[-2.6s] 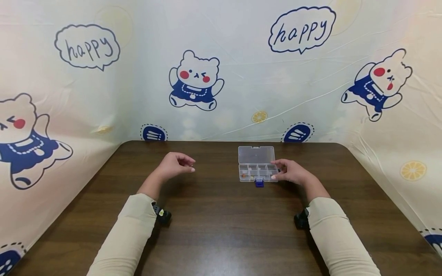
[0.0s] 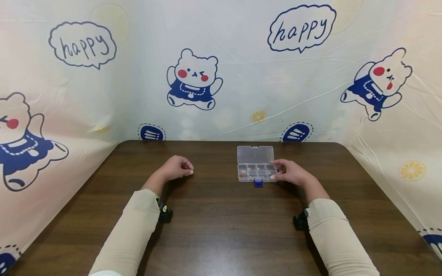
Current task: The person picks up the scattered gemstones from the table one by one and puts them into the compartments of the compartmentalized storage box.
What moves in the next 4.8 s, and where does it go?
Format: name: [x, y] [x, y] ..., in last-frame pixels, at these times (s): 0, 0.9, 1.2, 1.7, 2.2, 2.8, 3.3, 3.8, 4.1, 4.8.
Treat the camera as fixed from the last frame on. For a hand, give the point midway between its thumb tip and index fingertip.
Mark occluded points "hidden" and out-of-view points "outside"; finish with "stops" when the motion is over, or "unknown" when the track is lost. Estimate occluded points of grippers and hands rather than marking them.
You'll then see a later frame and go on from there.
small pale gemstone: [192, 171] [202, 170] [205, 169] [211, 168] [217, 167] [223, 167] [227, 166] [232, 167] [236, 168] [243, 167]
left hand: [185, 173] [195, 171] [198, 171] [204, 170] [210, 169] [216, 168] [220, 168] [225, 170] [229, 170] [236, 168]

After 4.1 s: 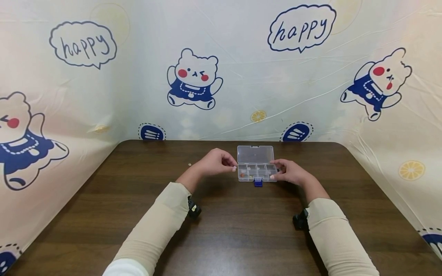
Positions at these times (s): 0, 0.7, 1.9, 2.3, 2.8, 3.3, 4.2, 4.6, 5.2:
small pale gemstone: [235, 167] [243, 166] [255, 166] [258, 167] [262, 169] hidden hidden hidden hidden
left hand: [229, 169] [236, 168] [249, 168] [252, 169] [255, 171] [255, 172] [245, 170] [241, 169] [232, 168]

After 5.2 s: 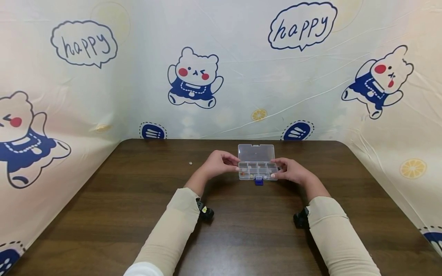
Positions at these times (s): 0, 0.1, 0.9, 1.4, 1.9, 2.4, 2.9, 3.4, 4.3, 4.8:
left hand: [232, 166] [231, 166] [216, 163] [208, 161] [201, 158] [192, 159] [184, 160] [183, 164] stops

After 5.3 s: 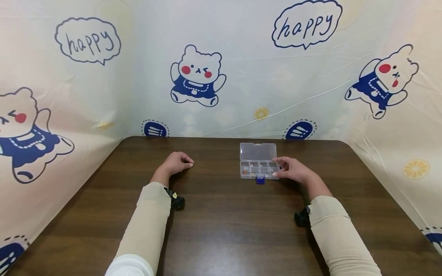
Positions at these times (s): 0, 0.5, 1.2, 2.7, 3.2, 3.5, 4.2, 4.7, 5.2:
small pale gemstone: [193, 163] [193, 162] [199, 161] [221, 161] [230, 161] [235, 160] [243, 157] [251, 158] [256, 159]
left hand: [186, 165] [186, 164] [191, 162] [214, 163] [223, 162] [229, 162] [238, 159] [244, 159] [250, 160]

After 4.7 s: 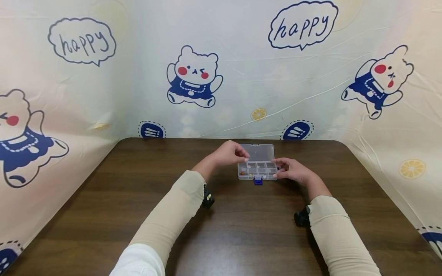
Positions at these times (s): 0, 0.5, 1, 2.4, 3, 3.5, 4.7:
small pale gemstone: [248, 159] [254, 160] [259, 161] hidden hidden hidden hidden
left hand: [242, 160] [248, 161] [253, 163] [263, 170] [262, 169] [258, 168] unknown

